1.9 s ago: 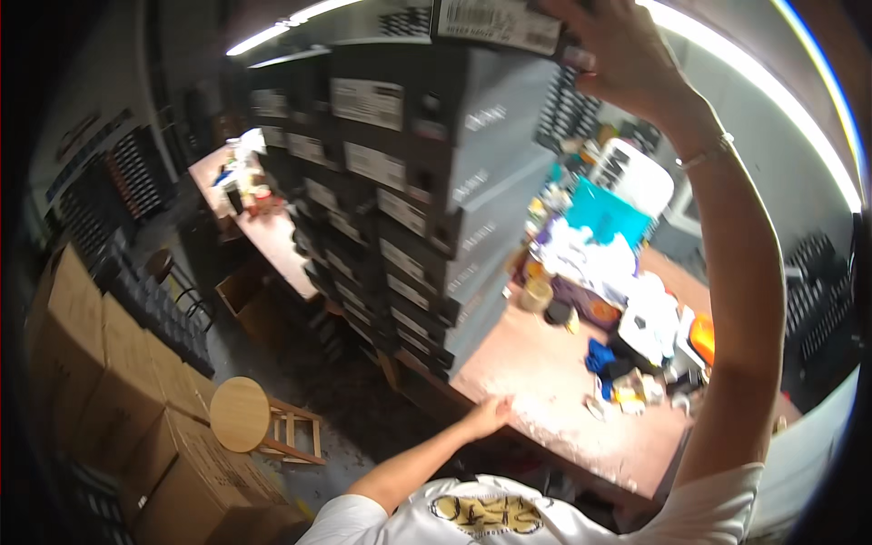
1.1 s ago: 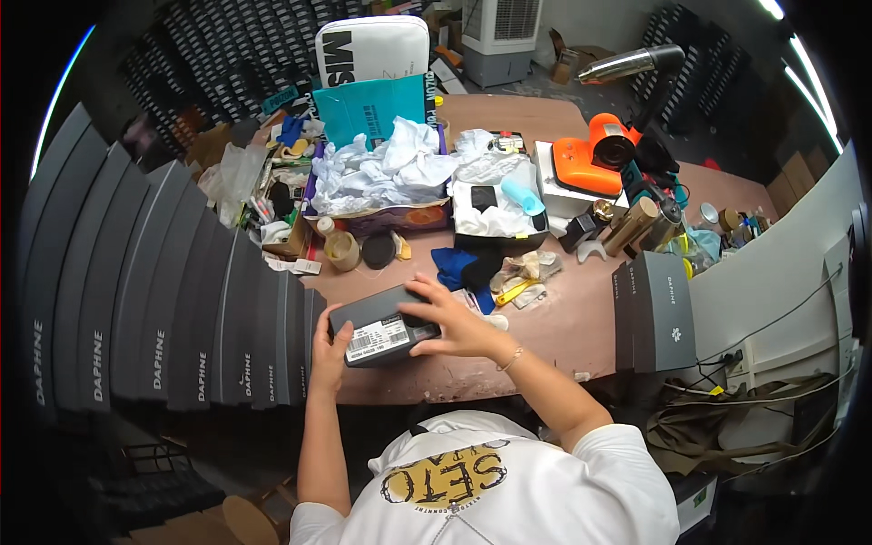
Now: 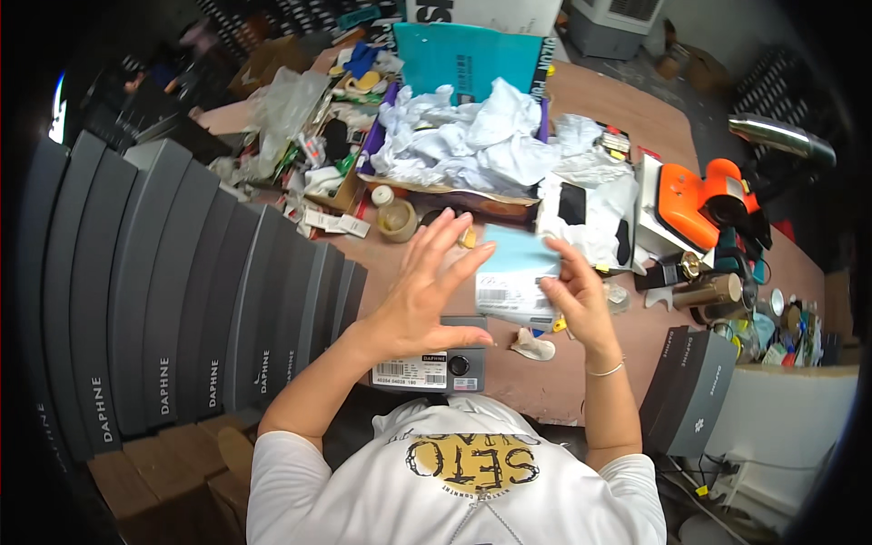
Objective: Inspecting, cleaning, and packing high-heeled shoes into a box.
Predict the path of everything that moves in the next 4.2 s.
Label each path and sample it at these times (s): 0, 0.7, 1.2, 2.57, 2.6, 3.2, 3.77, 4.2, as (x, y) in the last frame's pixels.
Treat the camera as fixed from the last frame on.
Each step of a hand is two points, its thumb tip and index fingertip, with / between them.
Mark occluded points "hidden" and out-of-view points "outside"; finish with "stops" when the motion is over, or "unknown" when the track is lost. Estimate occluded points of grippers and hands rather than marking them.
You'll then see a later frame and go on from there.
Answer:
gray shoebox base: (425, 360) (425, 360) (425, 360) (456, 357) (455, 358) (444, 359) (438, 357) (432, 359)
light blue label backing sheet: (518, 272) (518, 277) (565, 247) (579, 189) stops
white barcode label: (511, 293) (522, 274) (657, 262) (459, 403) (455, 404) (439, 394) stops
left hand: (488, 335)/(490, 244) (508, 272)/(517, 246) (553, 233)/(557, 226) (413, 415)/(414, 350) (413, 416)/(415, 349) (416, 414)/(418, 351) stops
right hand: (542, 282)/(546, 241) (544, 278)/(547, 265) (671, 277)/(669, 277) (471, 391)/(489, 382) (467, 391)/(485, 383) (446, 387)/(465, 375) (446, 386)/(464, 375) (440, 384)/(457, 370)

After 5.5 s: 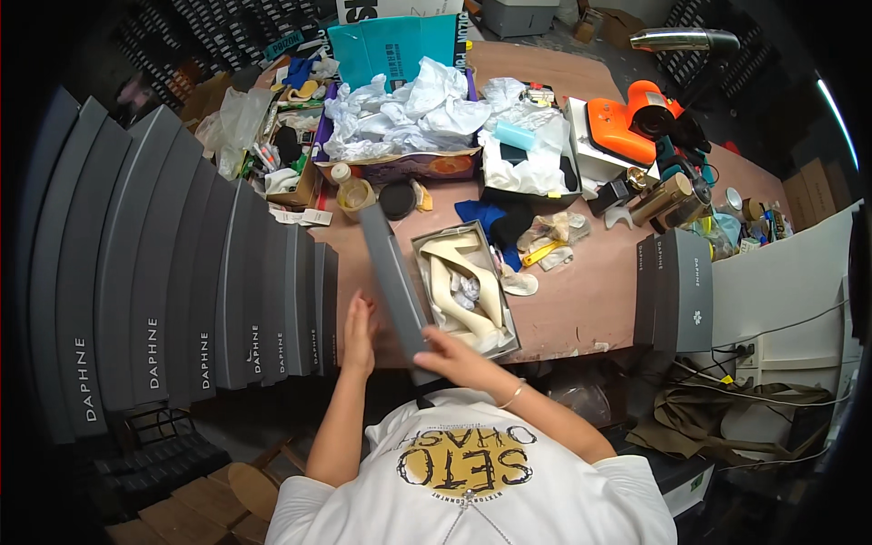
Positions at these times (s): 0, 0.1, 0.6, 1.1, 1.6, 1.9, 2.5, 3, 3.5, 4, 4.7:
gray shoebox base: (466, 290) (466, 290) (466, 290) (466, 290) (466, 290) (466, 290) (466, 290) (466, 290) (466, 290) (452, 285) (452, 271)
gray shoebox lid: (394, 283) (369, 320) (365, 311) stops
cream high-heeled shoe: (450, 302) (450, 302) (445, 305) (415, 310) (364, 317) (364, 317) (364, 317) (364, 317) (364, 317) (364, 317) (370, 324)
cream high-heeled shoe: (474, 274) (474, 274) (460, 262) (443, 249) (435, 266) (408, 289) (419, 301) (457, 297) (558, 306) (536, 276) (536, 276)
small white tissue wad: (466, 296) (466, 296) (466, 296) (466, 296) (466, 296) (466, 296) (448, 289) (460, 278) (564, 290) hidden hidden
crumpled white tissue paper: hidden hidden hidden hidden hidden (462, 297) (462, 297) (462, 297) (462, 297) (459, 329) (363, 232)
left hand: (373, 305)/(362, 290) (355, 310)/(325, 294) (469, 349)/(468, 327) (423, 290)/(427, 273) (435, 299)/(424, 283) (399, 287)/(410, 285) (422, 318)/(415, 293) (454, 322)/(441, 284) (513, 326)/(504, 288) (455, 350)/(455, 343) (361, 275)/(343, 262)
right hand: (417, 362)/(419, 337) (410, 373)/(409, 351) (480, 264)/(481, 262) (439, 251)/(436, 234) (451, 318)/(457, 309) (491, 267)/(493, 260) (446, 302)/(448, 280) (458, 294)/(465, 260) (561, 290)/(567, 269) (463, 256)/(461, 251) (436, 268)/(434, 255)

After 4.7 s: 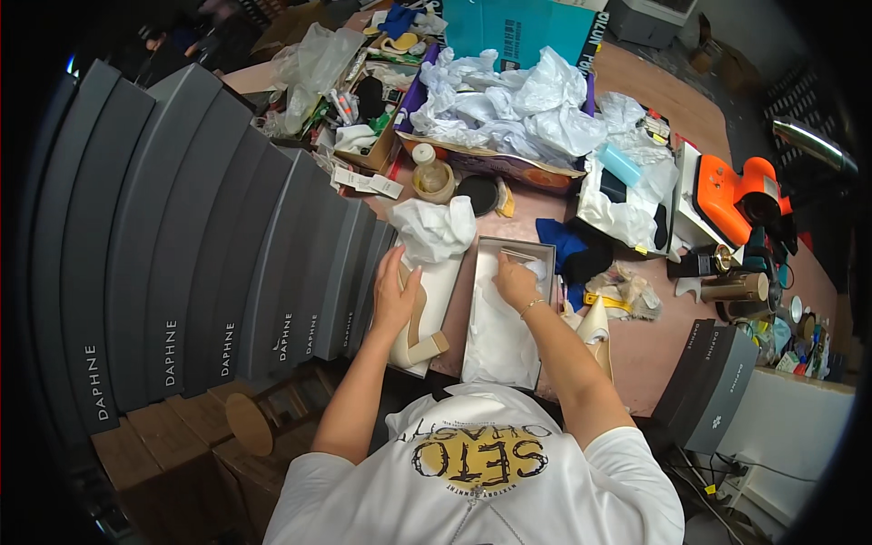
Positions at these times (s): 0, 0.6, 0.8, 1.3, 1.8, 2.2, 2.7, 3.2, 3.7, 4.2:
cream high-heeled shoe: (413, 320) (437, 314) (432, 315) (469, 315) (484, 340) (482, 336) (472, 327) (472, 326) (479, 315) (498, 315)
small white tissue wad: (535, 271) (535, 271) (535, 271) (535, 271) (535, 271) (535, 271) (535, 271) (521, 273) (536, 298) (508, 375)
white foam shoe insert: (518, 259) (524, 261) (518, 294) (463, 329) (467, 312) (474, 303) (473, 305) (471, 307) (478, 295) (501, 303)
left hand: (418, 271)/(403, 249) (436, 317)/(437, 314) (438, 326)/(444, 318) (465, 360)/(466, 318) (480, 369)/(462, 321) (474, 359)/(468, 321) (469, 353)/(470, 328) (471, 355)/(465, 328) (477, 343)/(474, 315) (491, 366)/(484, 315)
right hand: (496, 277)/(499, 261) (538, 268)/(543, 265) (539, 284)/(538, 281) (476, 340)/(478, 328) (479, 302)/(462, 264) (482, 291)/(471, 257) (503, 337)/(504, 330) (515, 293)/(515, 279) (531, 288)/(534, 266) (495, 352)/(511, 330)

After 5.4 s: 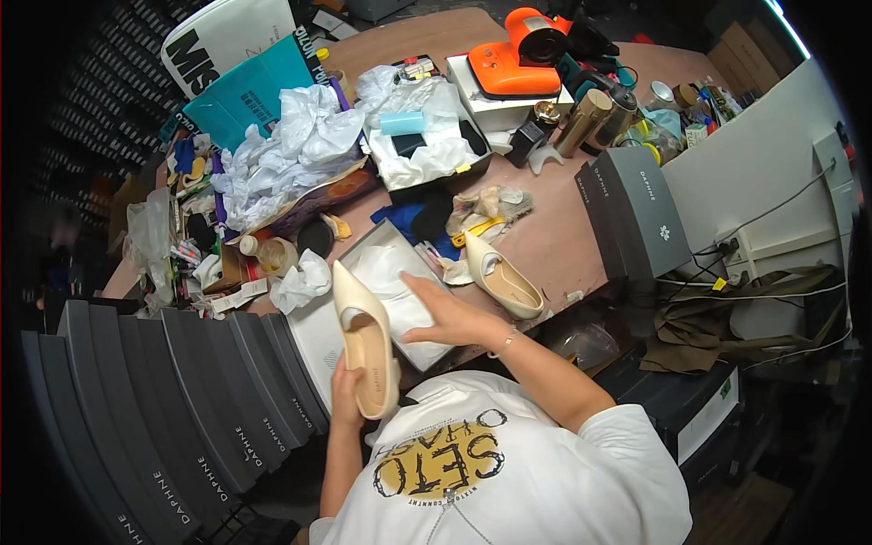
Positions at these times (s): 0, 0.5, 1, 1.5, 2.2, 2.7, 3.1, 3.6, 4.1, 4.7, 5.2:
cream high-heeled shoe: (365, 338) (323, 350) (345, 339) (358, 325) (355, 329) (379, 378) (419, 362) (422, 375) (429, 380) (394, 387) (397, 402)
cream high-heeled shoe: (503, 277) (494, 268) (393, 312) (398, 298) (394, 305) (376, 294) stops
white and yellow cleaning cloth: (455, 272) (455, 272) (455, 272) (455, 272) (455, 272) (455, 272) (455, 272) (466, 277) (476, 297) (392, 366) (391, 395)
left hand: (359, 370)/(360, 340) (347, 365)/(301, 348) (373, 373)/(368, 332) (382, 358)/(375, 322) (380, 354)/(373, 324) (376, 380)/(391, 371) (415, 414)/(390, 376) (396, 389)/(401, 357) (390, 399)/(400, 367) (418, 397)/(418, 371) (419, 420)/(421, 390)
right hand: (408, 337)/(403, 283) (515, 305)/(509, 271) (430, 350)/(393, 330) (432, 342)/(395, 320) (429, 341)/(403, 326) (385, 326)/(388, 293) (438, 331)/(433, 312) (467, 270)/(457, 247) (472, 302)/(484, 293) (415, 377)/(401, 366) (411, 409)/(408, 398)

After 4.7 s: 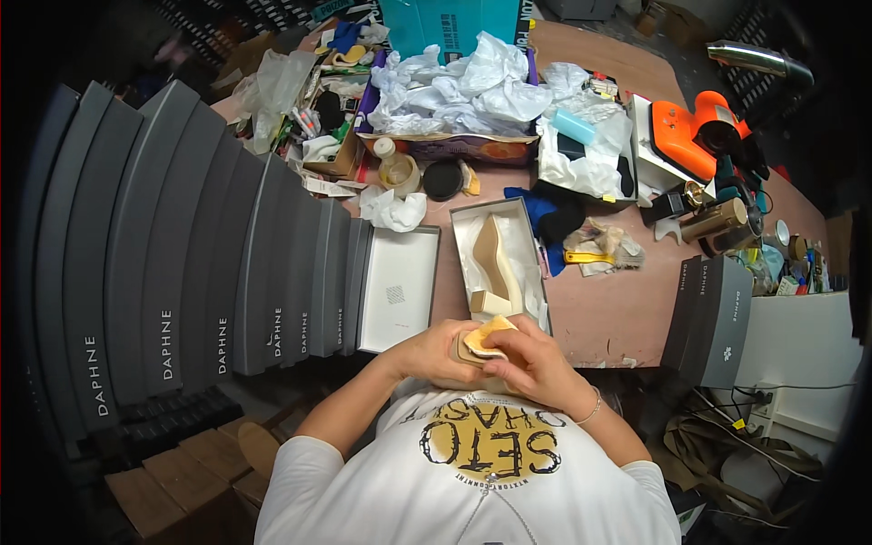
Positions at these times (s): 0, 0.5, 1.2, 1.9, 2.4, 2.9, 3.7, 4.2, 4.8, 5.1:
cream high-heeled shoe: (466, 354) (459, 368) (455, 360) (496, 346) (482, 305) (475, 293) (473, 290) (468, 287) (445, 274) (421, 240)
white and yellow cleaning cloth: (488, 335) (470, 361) (458, 351) (552, 286) (501, 307) (454, 343) (465, 310) (462, 307) (444, 200) (392, 139)
left hand: (485, 375)/(494, 350) (468, 396)/(487, 369) (476, 391)/(489, 369) (457, 383)/(457, 358) (480, 366)/(465, 339) (481, 357)/(457, 330) (474, 353)/(454, 333) (472, 352)/(448, 329) (444, 321)/(429, 304) (436, 291)/(414, 274)
right hand: (498, 356)/(491, 339) (475, 383)/(479, 372) (460, 372)/(469, 362) (544, 272)/(549, 280) (504, 315)/(506, 309) (453, 353)/(456, 341) (468, 322)/(474, 317) (469, 323)/(473, 315) (446, 209)/(440, 198) (399, 158)/(388, 144)

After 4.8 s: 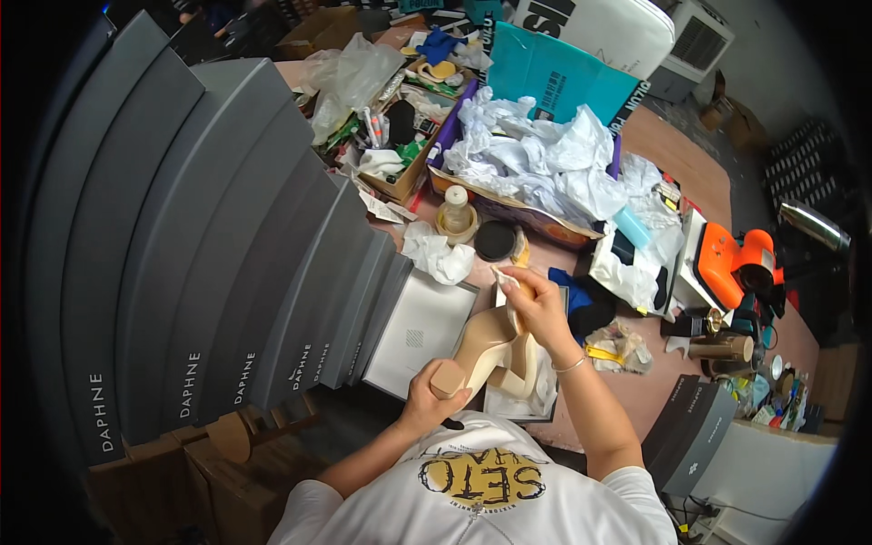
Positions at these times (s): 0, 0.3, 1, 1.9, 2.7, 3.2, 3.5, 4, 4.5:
cream high-heeled shoe: (480, 347) (460, 297) (445, 303) (498, 356) (510, 384) (514, 386) (514, 382) (516, 377) (427, 328)
cream high-heeled shoe: (519, 357) (519, 357) (519, 357) (519, 357) (519, 357) (519, 357) (519, 357) (519, 357) (515, 340)
white and yellow cleaning cloth: (505, 281) (468, 192) (554, 233) (485, 401) (487, 415) (487, 422) (488, 400) (478, 430) (536, 367)
clear bottle with white cap: (455, 211) (455, 211) (521, 201) (455, 216) stops
left hand: (467, 391)/(456, 370) (468, 363)/(452, 341) (458, 368)/(444, 345) (495, 413)/(481, 391) (497, 431)/(482, 409) (497, 433)/(485, 409) (495, 430)/(485, 404) (486, 424)/(481, 407) (436, 367)/(425, 335)
right hand: (503, 288)/(499, 273) (467, 212)/(460, 194) (558, 206)/(570, 199) (488, 420)/(488, 407) (490, 440)/(491, 431) (489, 441)/(494, 433) (491, 421)/(494, 414) (489, 436)/(492, 427) (526, 346)/(525, 352)

